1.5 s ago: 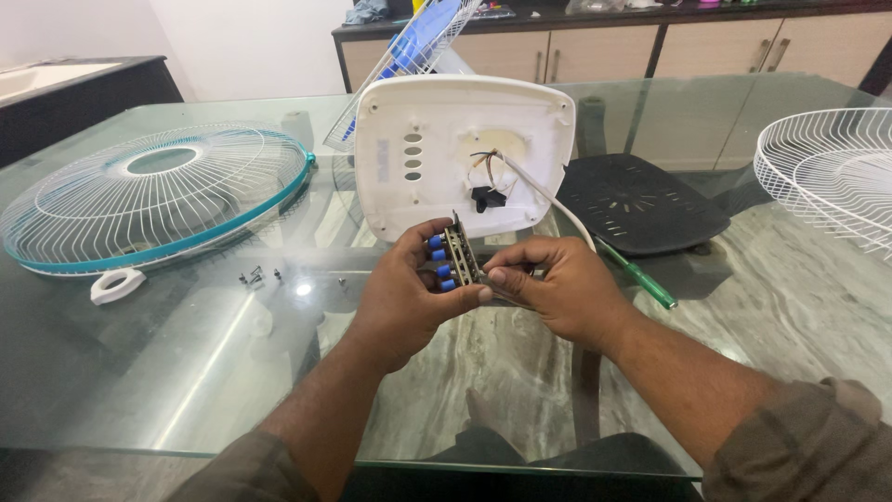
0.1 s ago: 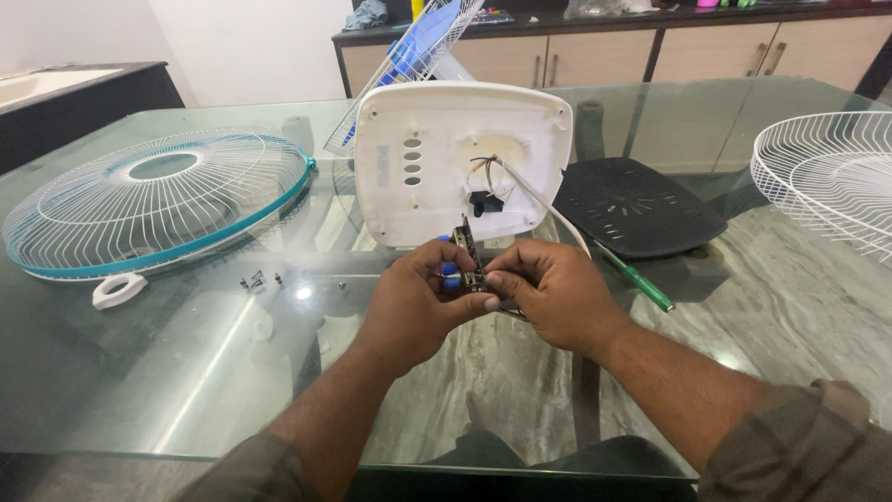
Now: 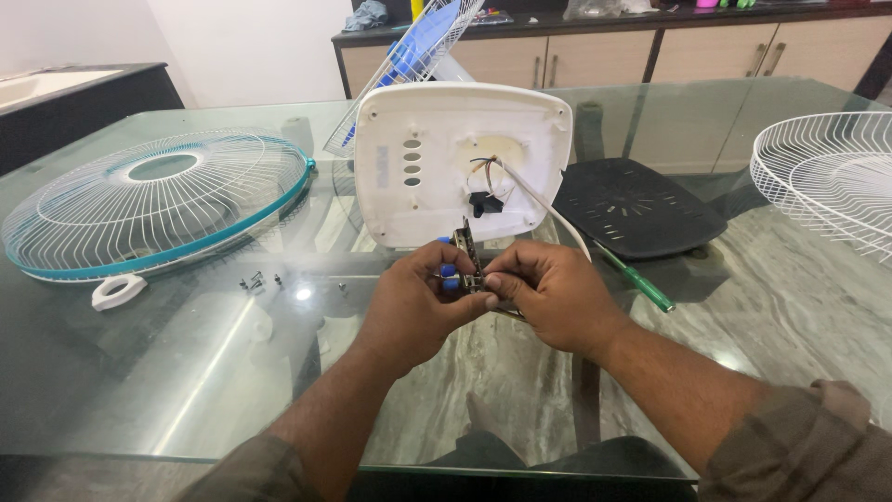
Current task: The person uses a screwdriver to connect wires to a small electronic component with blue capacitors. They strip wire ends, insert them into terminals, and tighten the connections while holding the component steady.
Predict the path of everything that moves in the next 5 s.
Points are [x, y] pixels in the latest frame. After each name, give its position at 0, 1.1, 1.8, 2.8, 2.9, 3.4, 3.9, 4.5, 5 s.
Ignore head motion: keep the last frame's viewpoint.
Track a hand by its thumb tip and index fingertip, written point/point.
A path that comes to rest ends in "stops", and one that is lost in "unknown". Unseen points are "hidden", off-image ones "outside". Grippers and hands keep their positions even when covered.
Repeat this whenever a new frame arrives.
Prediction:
switch assembly with blue buttons: [464, 259] [458, 255] [465, 241] [465, 259] [463, 256] [460, 256] [459, 255] [433, 282] [429, 278]
left hand: [488, 300]/[468, 281] [484, 290]/[469, 280] [479, 298]/[478, 286] [487, 302]/[466, 272] [489, 298]/[470, 269] [486, 293]/[469, 270] [481, 294]/[465, 267] [458, 325]/[426, 271] [456, 316]/[426, 266]
right hand: [491, 282]/[488, 283] [497, 273]/[484, 278] [496, 260]/[485, 285] [492, 283]/[491, 294] [488, 281]/[488, 292] [487, 281]/[482, 290] [517, 241]/[501, 244] [480, 287]/[483, 287] [496, 295]/[502, 287]

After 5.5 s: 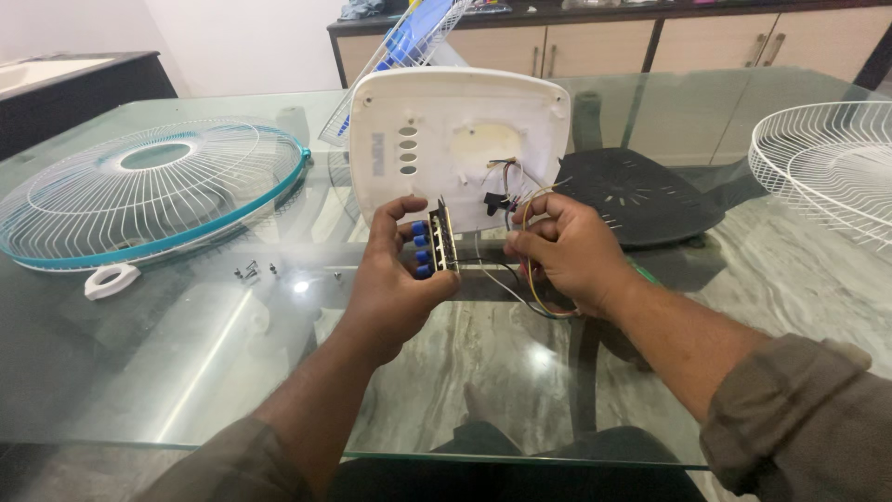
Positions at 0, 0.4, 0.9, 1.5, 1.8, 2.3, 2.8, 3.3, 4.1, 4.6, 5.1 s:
switch assembly with blue buttons: [436, 243] [440, 247] [442, 246] [442, 250] [442, 248] [443, 250] [444, 250] [446, 250] [447, 250] [449, 251] [446, 261]
white cable with colored wires: [551, 195] [548, 199] [564, 215] stops
left hand: [455, 278]/[425, 203] [455, 285]/[436, 215] [471, 283]/[438, 223] [472, 278]/[444, 232] [472, 276]/[447, 237] [472, 275]/[446, 236] [471, 276]/[448, 234] [472, 278]/[447, 236] [475, 279]/[449, 236] [475, 279]/[450, 235] [474, 292]/[429, 236]
right hand: [514, 239]/[517, 227] [523, 220]/[521, 183] [496, 246]/[483, 235] [488, 254]/[477, 249] [491, 254]/[481, 250] [490, 258]/[481, 256] [490, 257]/[481, 256] [489, 257]/[483, 256] [490, 256]/[483, 257] [487, 259]/[482, 258] [495, 246]/[485, 249]

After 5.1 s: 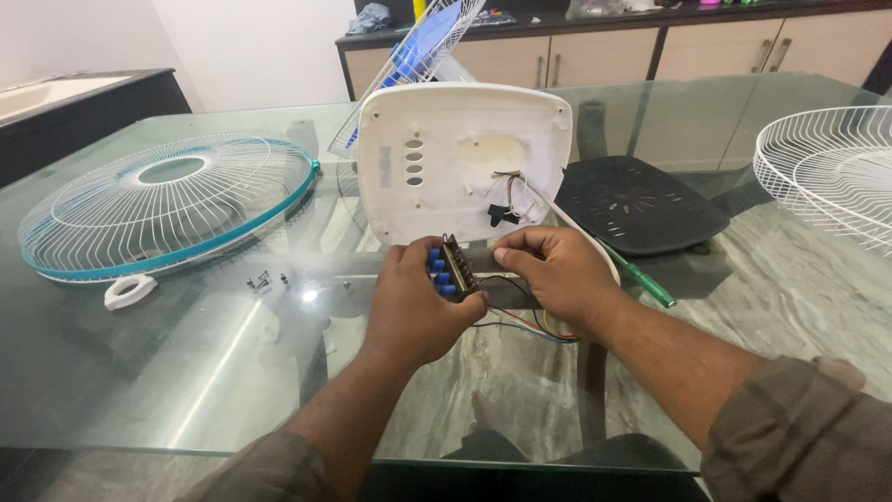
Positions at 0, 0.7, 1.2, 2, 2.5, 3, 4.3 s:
switch assembly with blue buttons: [453, 269] [440, 279] [443, 281] [439, 275] [435, 277] [437, 270] [452, 267]
left hand: [480, 300]/[436, 244] [471, 273]/[463, 264] [464, 269]/[458, 285] [478, 273]/[465, 256] [457, 262]/[455, 276] [465, 286]/[421, 241] [474, 307]/[438, 227]
right hand: [501, 254]/[492, 257] [487, 277]/[478, 275] [485, 282]/[478, 280] [488, 275]/[481, 274] [485, 284]/[478, 281] [497, 260]/[495, 262] [500, 275]/[497, 275]

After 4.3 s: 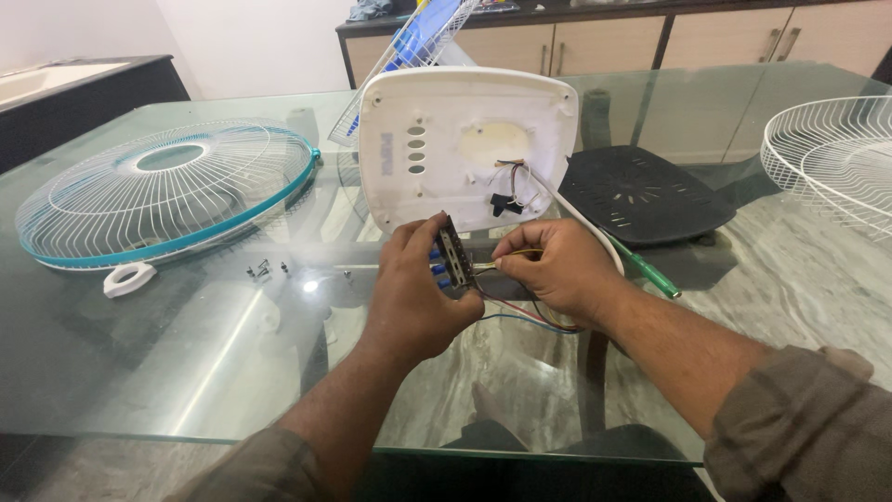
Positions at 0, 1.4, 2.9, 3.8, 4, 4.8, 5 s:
switch assembly with blue buttons: [452, 257] [454, 260] [456, 262] [463, 270] stops
left hand: [474, 297]/[437, 216] [472, 295]/[435, 223] [476, 297]/[441, 225] [467, 271]/[459, 271] [466, 270]/[460, 270] [467, 266]/[462, 264] [467, 264]/[464, 262]

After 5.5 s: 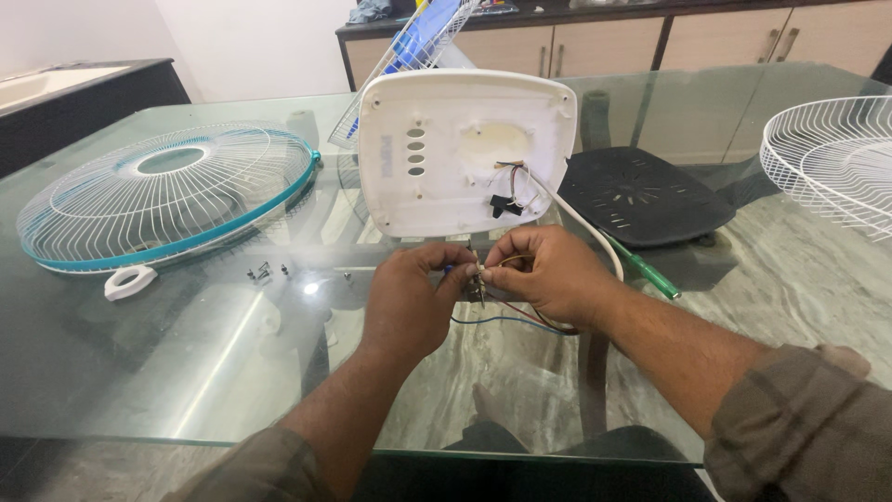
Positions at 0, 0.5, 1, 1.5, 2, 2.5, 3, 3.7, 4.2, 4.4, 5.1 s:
switch assembly with blue buttons: [470, 272] [469, 273] [476, 277] [470, 271] [469, 273] [470, 273] [465, 272] [439, 236] [433, 232] [432, 231] [441, 252]
white cable with colored wires: [580, 220] [577, 219] [576, 219] [579, 221] [580, 222] [580, 223] [580, 224] [572, 219] [562, 231] [568, 217] [589, 225]
left hand: [471, 269]/[466, 260] [467, 273]/[472, 269] [464, 273]/[477, 264] [473, 274]/[460, 262] [472, 275]/[462, 263] [473, 274]/[461, 263] [490, 307]/[438, 239] [479, 274]/[427, 207] [473, 265]/[418, 205] [471, 260]/[415, 207] [476, 268]/[418, 216]
right hand: [486, 276]/[489, 274] [487, 272]/[487, 272] [490, 272]/[490, 271] [487, 271]/[479, 268] [490, 258]/[486, 276] [485, 270]/[486, 282] [486, 266]/[482, 277] [501, 288]/[489, 260] [491, 318]/[477, 278] [516, 277]/[507, 264] [522, 273]/[510, 269]

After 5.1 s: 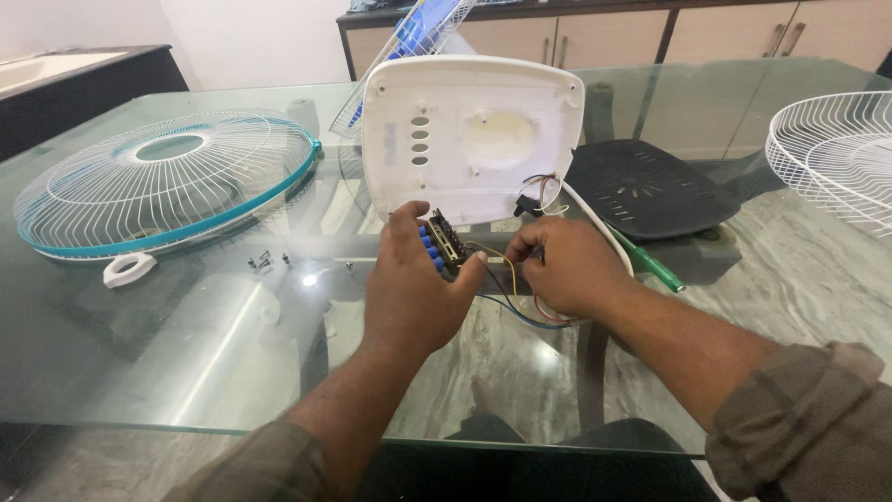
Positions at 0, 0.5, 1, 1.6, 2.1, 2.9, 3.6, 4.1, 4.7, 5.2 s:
left hand: [479, 259]/[420, 206] [489, 264]/[445, 209] [486, 259]/[431, 207] [479, 276]/[434, 222] [483, 283]/[438, 213] [487, 273]/[432, 211] [495, 275]/[431, 210] [492, 278]/[437, 206] [495, 279]/[448, 211] [474, 273]/[448, 232]
right hand: [524, 265]/[512, 262] [492, 304]/[499, 280] [499, 275]/[492, 281] [515, 262]/[529, 246] [532, 232]/[526, 222] [494, 262]/[477, 257] [497, 255]/[490, 253] stops

